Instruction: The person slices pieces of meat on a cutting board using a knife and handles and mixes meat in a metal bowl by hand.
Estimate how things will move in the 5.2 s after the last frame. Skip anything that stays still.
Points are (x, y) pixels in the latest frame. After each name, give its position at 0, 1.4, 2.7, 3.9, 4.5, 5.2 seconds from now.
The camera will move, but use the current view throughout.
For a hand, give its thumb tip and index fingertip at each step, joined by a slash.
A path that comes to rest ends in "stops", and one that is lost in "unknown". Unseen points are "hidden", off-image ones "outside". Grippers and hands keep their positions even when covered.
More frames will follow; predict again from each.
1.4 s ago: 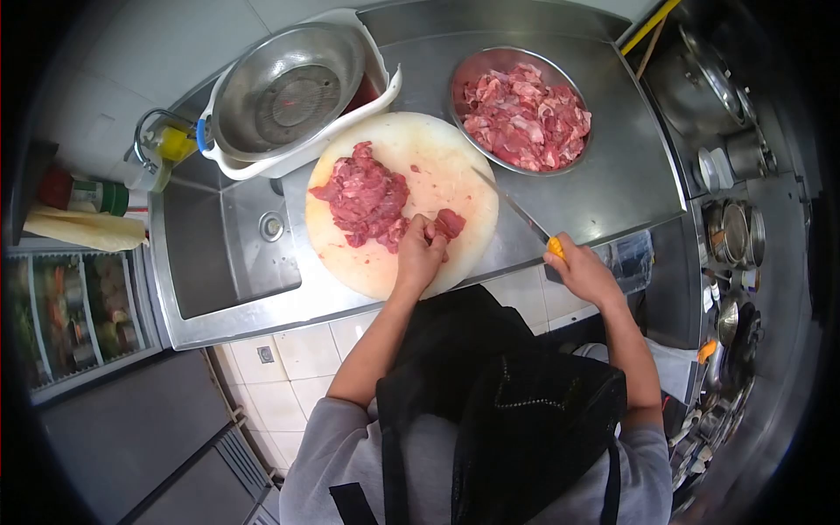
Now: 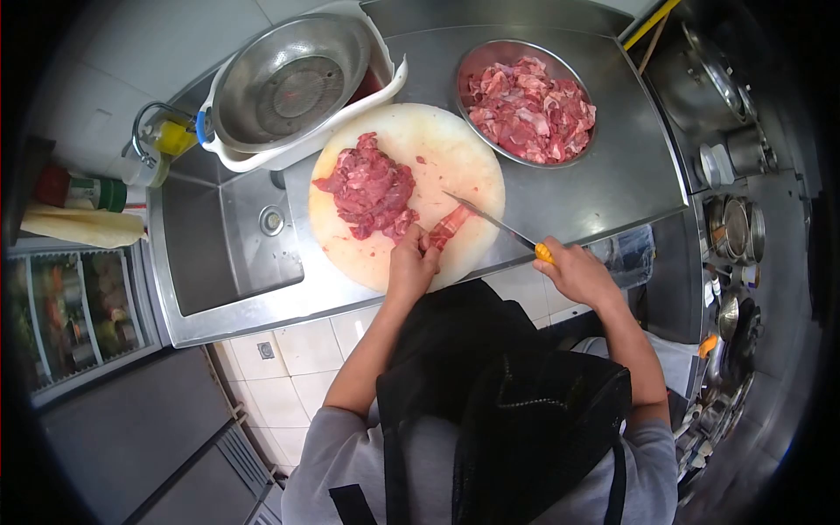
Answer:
knife with yellow handle: (512, 232) (490, 226) (507, 271) (499, 280) (494, 261) (535, 260)
small strip of raw meat: (448, 227) (410, 255) (445, 239) (374, 172) (500, 136) hidden
left hand: (434, 247)/(424, 250) (405, 266)/(397, 261) (449, 247)/(439, 242) (395, 168)/(396, 160) (498, 157)/(504, 135) (387, 190)/(381, 157)
right hand: (537, 265)/(547, 249) (501, 241)/(505, 254) (532, 297)/(545, 288) (512, 301)/(510, 310) (515, 285)/(520, 283) (564, 279)/(566, 265)

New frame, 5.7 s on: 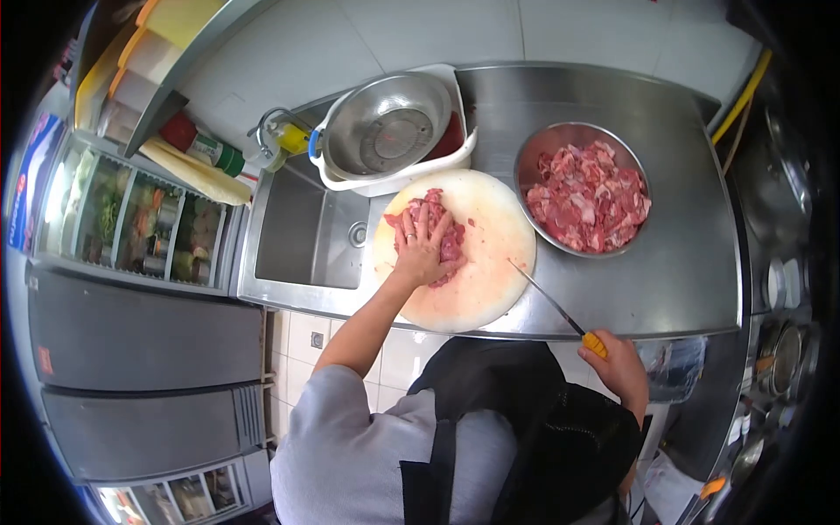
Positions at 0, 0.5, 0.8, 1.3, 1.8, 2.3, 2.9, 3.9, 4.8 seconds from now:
knife with yellow handle: (567, 318) (600, 271) (642, 262) (636, 224) (637, 229) (638, 230) (637, 227) (641, 228) (646, 234)
left hand: (459, 262)/(446, 213) (451, 265)/(453, 223) (549, 202)/(544, 180) (572, 222)/(563, 188) (604, 203)/(606, 176) (573, 177)/(557, 166) (596, 189)/(597, 191) (600, 179)/(599, 176) (583, 242)/(595, 219)
right hand: (582, 352)/(592, 336) (598, 318)/(610, 316) (621, 279)/(623, 291) (610, 246)/(619, 249) (603, 247)/(612, 249) (604, 246)/(612, 251) (604, 247)/(614, 248) (606, 252)/(615, 251) (611, 250)/(623, 250)

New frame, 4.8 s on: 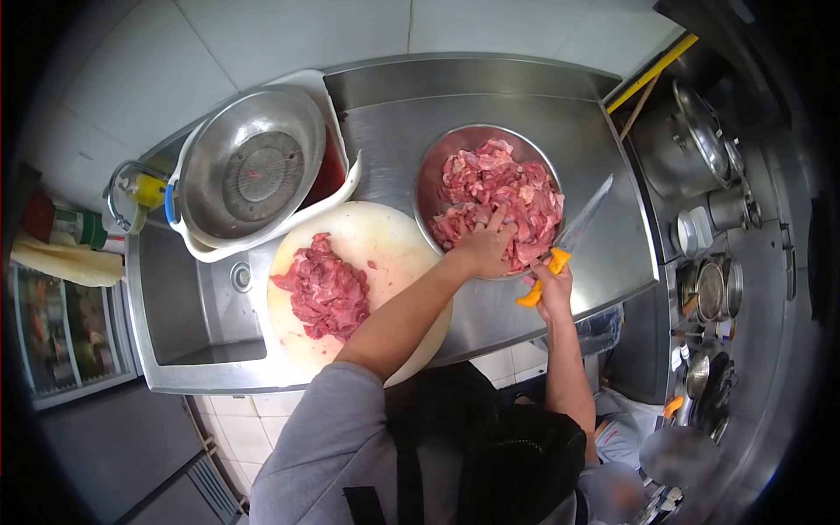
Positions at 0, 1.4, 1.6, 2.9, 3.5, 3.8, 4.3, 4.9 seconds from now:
knife with yellow handle: (570, 239) (568, 237) (565, 238) (557, 278) (544, 277) (543, 280) (526, 307) (526, 368)
flat slab of raw meat: hidden hidden hidden (487, 189) (495, 184) (494, 180) (438, 295) (456, 301)
left hand: (502, 259)/(510, 230) (489, 170)/(487, 141) (468, 232)/(464, 211) (496, 203)/(496, 182) (500, 172)/(495, 157) (503, 198)/(503, 164) (432, 296)/(437, 255) (458, 300)/(462, 287)
right hand: (534, 261)/(545, 258) (533, 258)/(541, 257) (532, 258)/(538, 252) (534, 304)/(539, 299) (519, 310)/(523, 303) (518, 314)/(522, 309) (503, 340)/(508, 337) (510, 397)/(513, 396)

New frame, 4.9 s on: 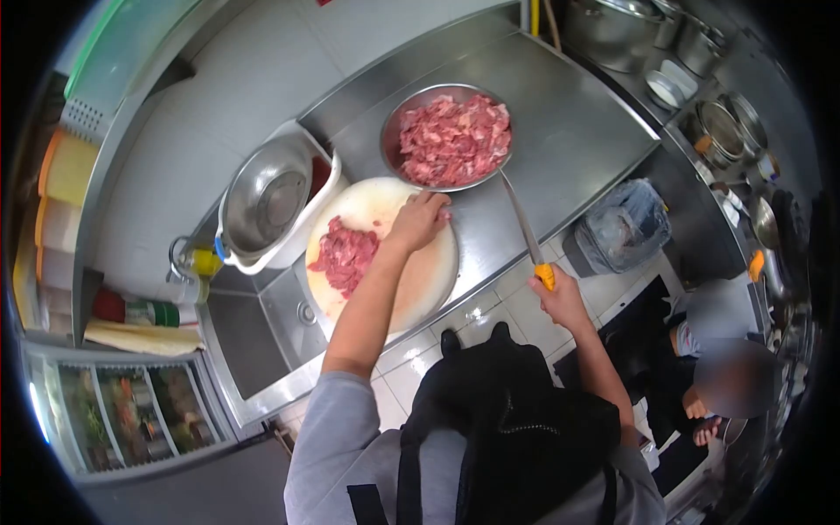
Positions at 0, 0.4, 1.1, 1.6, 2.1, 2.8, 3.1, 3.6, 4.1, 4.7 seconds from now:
knife with yellow handle: (532, 245) (534, 266) (463, 285) (469, 284) (461, 288) (467, 304) (460, 307) (456, 303) (449, 287) (457, 280)
flat slab of raw meat: (441, 214) (421, 211) (429, 251) (427, 250) (420, 259) stops
left hand: (442, 213)/(439, 201) (425, 202)/(414, 205) (418, 260)/(420, 264) (413, 268)/(416, 268) (408, 271)/(412, 272) (404, 276)/(401, 278) (409, 272)/(400, 277) (407, 273)/(397, 277) (402, 278)/(395, 279) (401, 276)/(398, 272)
right hand: (531, 279)/(539, 281) (534, 302)/(543, 301) (479, 312)/(503, 302) (485, 306)/(502, 299) (465, 318)/(491, 312) (468, 332)/(494, 327) (466, 331)/(491, 327) (466, 330)/(489, 322) (466, 311)/(487, 303) (464, 310)/(492, 301)

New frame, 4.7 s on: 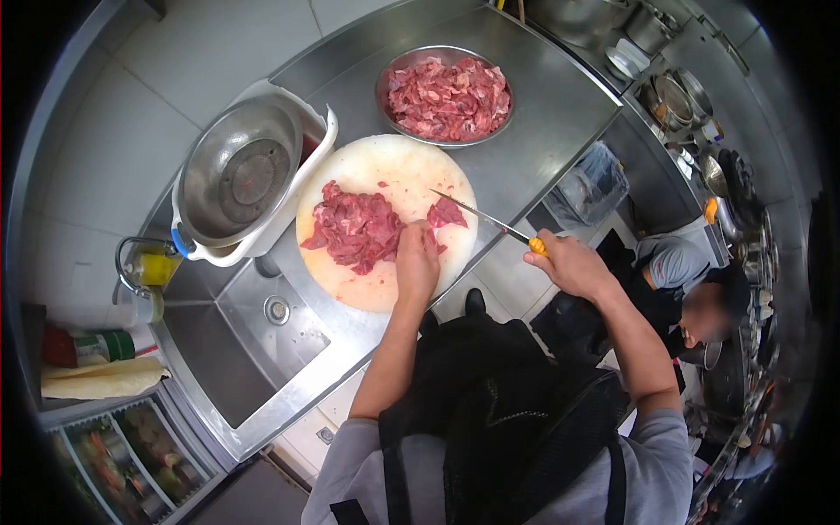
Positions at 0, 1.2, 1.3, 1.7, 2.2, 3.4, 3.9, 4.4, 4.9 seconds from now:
knife with yellow handle: (507, 228) (502, 238) (505, 237) (507, 223) (497, 226) (502, 226) (493, 213) (494, 218) (488, 211)
flat slab of raw meat: (444, 215) (443, 212) (444, 211) (444, 211) (441, 211) (445, 203) stops
left hand: (430, 237)/(427, 233) (454, 236)/(451, 223) (454, 236)/(450, 223) (450, 239)/(449, 226) (450, 238)/(448, 223) (435, 215)/(423, 214) (435, 221)/(425, 218) (444, 206)/(429, 204) (441, 221)/(431, 221)
right hand: (526, 256)/(542, 246) (519, 259)/(535, 249) (522, 256)/(538, 245) (526, 249)/(542, 239) (520, 243)/(535, 231) (519, 248)/(536, 237) (517, 232)/(533, 220) (515, 241)/(533, 231) (513, 228)/(529, 218)

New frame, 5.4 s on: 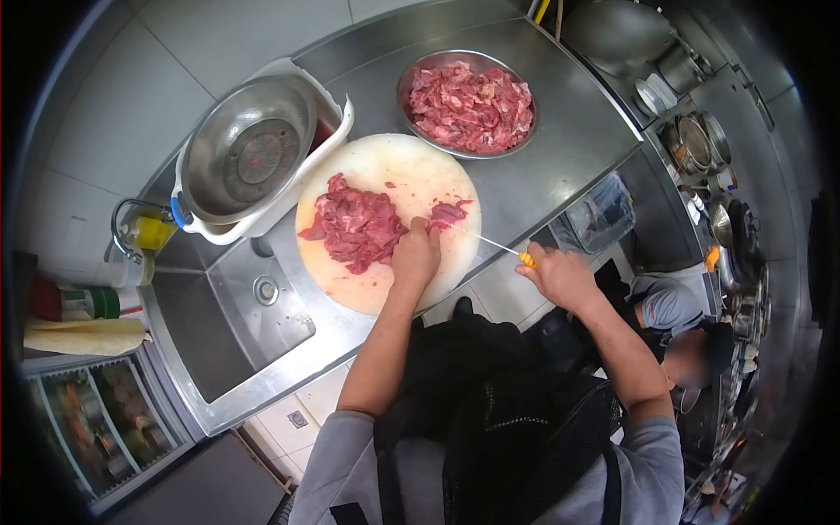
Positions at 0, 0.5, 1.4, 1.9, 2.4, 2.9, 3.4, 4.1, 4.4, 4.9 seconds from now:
knife with yellow handle: (505, 248) (496, 233) (470, 222) (497, 203) (573, 224) (575, 157) (546, 115) stops
flat slab of raw meat: (446, 214) (442, 213) (338, 225) (373, 84) (466, 90) hidden hidden hidden hidden hidden
fatty piece of raw meat: hidden hidden hidden hidden hidden hidden (434, 76) (430, 89) (445, 70) (459, 84)
left hand: (435, 230)/(424, 228) (432, 234)/(426, 233) (357, 214)/(355, 214) (377, 65)/(368, 72) (470, 94)/(460, 91) (475, 100)/(461, 76) (445, 88)/(432, 76) (434, 87)/(433, 83) (433, 59)/(433, 54) (437, 58)/(444, 62)
right hand: (519, 269)/(537, 255) (518, 254)/(534, 243) (492, 248)/(507, 236) (513, 235)/(524, 229) (579, 243)/(582, 245) (566, 177)/(567, 190) (524, 136)/(532, 138) stops

